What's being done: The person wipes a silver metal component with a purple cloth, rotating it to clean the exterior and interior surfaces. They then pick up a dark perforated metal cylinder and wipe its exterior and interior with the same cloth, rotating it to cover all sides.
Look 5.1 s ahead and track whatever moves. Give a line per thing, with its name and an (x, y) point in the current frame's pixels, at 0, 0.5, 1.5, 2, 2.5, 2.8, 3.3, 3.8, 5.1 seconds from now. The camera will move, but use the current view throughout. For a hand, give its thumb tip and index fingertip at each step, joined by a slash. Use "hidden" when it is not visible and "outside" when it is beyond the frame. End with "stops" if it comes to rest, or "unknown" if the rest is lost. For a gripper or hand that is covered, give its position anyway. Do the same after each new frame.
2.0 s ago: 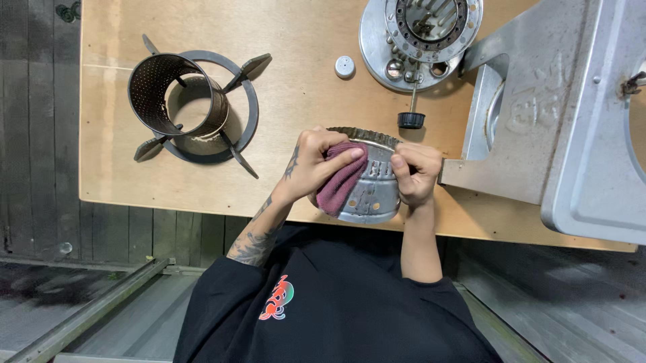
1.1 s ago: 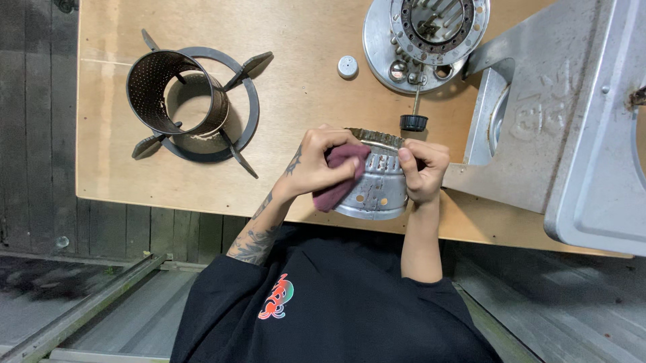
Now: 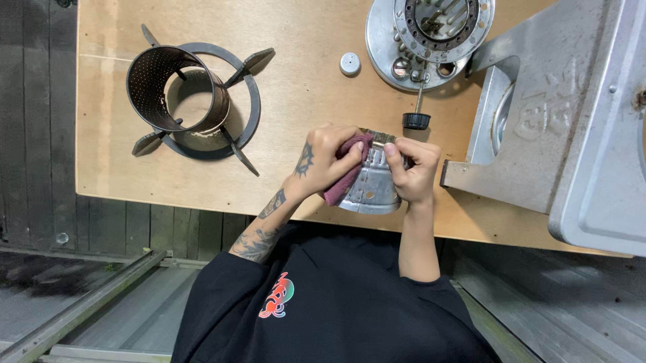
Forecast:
silver metal cylinder with crimped rim: (373, 174) (378, 156) (383, 146) (397, 124) (395, 117) (383, 126) (370, 120) (397, 152) (397, 117)
purple cloth: (348, 169) (334, 154) (340, 129) (328, 116) (338, 119) (334, 104) (385, 151) (357, 147) (353, 114)
left hand: (362, 147)/(363, 139) (330, 146)/(333, 114) (345, 108)/(358, 92) (342, 105)/(357, 86) (319, 107)/(338, 82) (321, 122)/(331, 92) (405, 214)/(417, 163) (361, 126)/(373, 95) (343, 105)/(341, 92)
right hand: (387, 144)/(398, 160) (422, 140)/(421, 161) (432, 155)/(429, 181) (473, 139)/(443, 140) (457, 136)/(440, 134) (451, 135)/(464, 113) (437, 127)/(423, 148) (450, 162)/(444, 183) (469, 135)/(442, 136)

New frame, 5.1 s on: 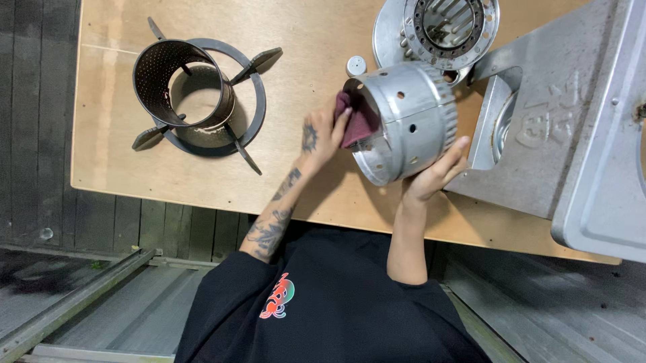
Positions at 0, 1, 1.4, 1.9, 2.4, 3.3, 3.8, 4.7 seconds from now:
silver metal cylinder with crimped rim: (402, 123) (411, 118) (396, 113) (347, 134) (358, 138) (352, 139) (342, 133) (337, 129)
purple cloth: (356, 119) (373, 160) (298, 132) (270, 124) (293, 125) (407, 134) (378, 149) (362, 171)
left hand: (347, 109)/(345, 97) (368, 155)/(373, 153) (295, 135)/(296, 124) (267, 128)/(268, 119) (290, 144)/(290, 113) (341, 191)/(310, 110) (337, 181)/(343, 89) (336, 176)/(335, 88)
right hand: (470, 143)/(444, 143) (462, 149)/(449, 143) (443, 128)/(433, 139) (394, 134)/(381, 137) (409, 143)/(401, 125) (404, 150)/(417, 129) (378, 156)/(381, 141) (359, 174)/(350, 161)

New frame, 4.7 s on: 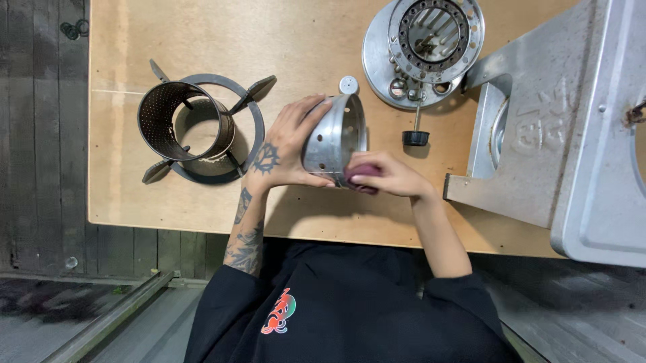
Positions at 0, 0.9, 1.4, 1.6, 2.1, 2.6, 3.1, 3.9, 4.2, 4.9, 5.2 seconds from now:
silver metal cylinder with crimped rim: (334, 139) (345, 131) (343, 144) (340, 143) (346, 136) (346, 123) (353, 140) (357, 151) (353, 146) (366, 159) (394, 158)
purple cloth: (362, 177) (406, 140) (419, 152) (404, 149) (363, 197) (381, 167) (431, 143) (363, 157) (374, 136) (339, 129) (340, 152)
left hand: (335, 184)/(328, 100) (285, 136)/(330, 133) (286, 139)/(304, 143) (296, 137)/(311, 136) (307, 137)/(315, 145) (328, 148)/(324, 150) (349, 162)/(347, 167) (326, 178)/(314, 156) (380, 166)/(386, 137) (328, 135)/(335, 123) (342, 147)/(348, 159)
right hand: (360, 181)/(351, 169) (382, 173)/(405, 128) (396, 144)/(409, 145) (394, 158)/(406, 138) (353, 187)/(356, 184) (369, 177)/(381, 143) (429, 156)/(447, 141) (371, 176)/(371, 165) (410, 164)/(418, 149) (420, 158)/(406, 168) (444, 161)/(429, 165)

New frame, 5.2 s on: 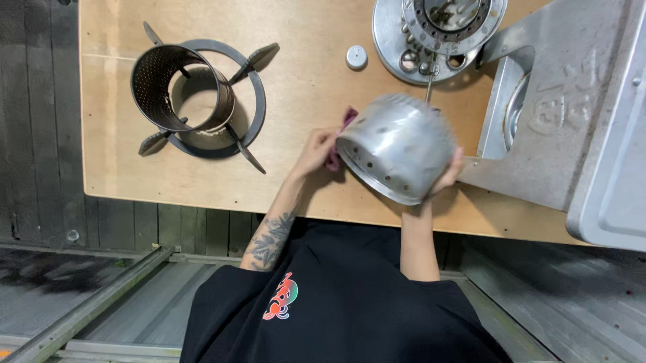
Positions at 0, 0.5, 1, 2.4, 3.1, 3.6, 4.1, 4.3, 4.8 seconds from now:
silver metal cylinder with crimped rim: (396, 148) (383, 151) (356, 154) (373, 172) (406, 126) (382, 143) (403, 136) (368, 127) (362, 137)
purple cloth: (340, 141) (323, 122) (410, 163) (328, 148) (342, 164) (313, 114) (313, 130) (305, 141) (275, 132)
left hand: (343, 136)/(349, 149) (311, 120)/(327, 119) (402, 195)/(417, 176) (330, 155)/(333, 133) (350, 162)/(353, 157) (322, 124)/(307, 97) (309, 131)/(304, 113) (306, 144)/(296, 120) (272, 132)/(257, 111)
right hand: (447, 151)/(431, 155) (424, 153)/(408, 156) (412, 158)/(398, 161) (430, 176)/(417, 177) (471, 162)/(434, 164) (443, 172)/(419, 164) (436, 135)/(425, 148) (408, 129)/(402, 137) (351, 193)/(372, 182)

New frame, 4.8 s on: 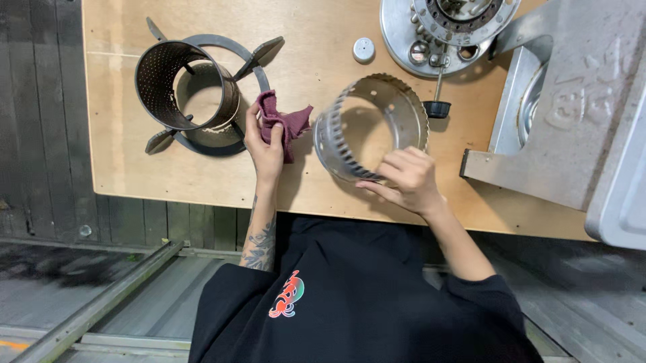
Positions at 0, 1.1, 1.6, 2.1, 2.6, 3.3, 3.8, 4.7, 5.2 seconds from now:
silver metal cylinder with crimped rim: (371, 129) (382, 127) (380, 131) outside outside outside stops
purple cloth: (282, 123) (310, 165) (322, 176) (322, 176) (322, 176) (322, 176) (322, 176) (326, 176) (438, 159)
dark perforated metal cylinder: (187, 87) (187, 87) (187, 87) (187, 87) (187, 87) (187, 87) (185, 88) (353, 94) (378, 107)
left hand: (278, 123)/(264, 101) (310, 155)/(305, 129) (349, 171)/(330, 115) (316, 33)/outside outside (121, 122)/(96, 76) (121, 110)/(138, 65) (344, 97)/(312, 57) (371, 106)/(344, 59)
right hand: (359, 187)/(382, 176) (378, 202)/(423, 134) (381, 179)/(431, 118) (355, 74)/outside (340, 21)/outside (265, 88)/(272, 13) (218, 85)/(208, 44) (333, 190)/(342, 159) (439, 149)/(450, 139)

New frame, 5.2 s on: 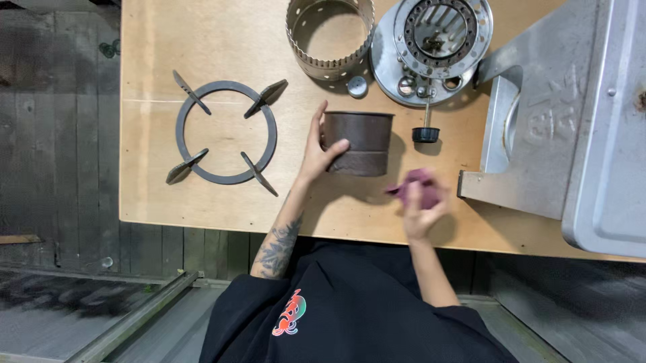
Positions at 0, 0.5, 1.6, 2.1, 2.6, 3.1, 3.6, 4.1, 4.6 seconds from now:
purple cloth: (418, 191) (382, 161) (368, 170) (434, 173) (356, 134) (350, 150) (361, 144) (346, 136) (352, 161)
dark perforated metal cylinder: (357, 143) (356, 155) (355, 178) (359, 166) (357, 156) (363, 151) (363, 148) (372, 145) (369, 143)
left hand: (348, 144)/(325, 101) (351, 154)/(318, 117) (317, 144)/(337, 159) (338, 143)/(333, 158) (331, 146)/(346, 135) (345, 161)/(325, 134) (358, 184)/(333, 120) (358, 183)/(331, 116) (357, 179)/(329, 113)
right hand: (414, 182)/(424, 173) (378, 177)/(381, 155) (357, 180)/(354, 162) (433, 166)/(432, 153) (351, 146)/(348, 122) (344, 165)/(342, 149) (358, 153)/(351, 132) (343, 140)/(338, 117) (346, 172)/(346, 150)

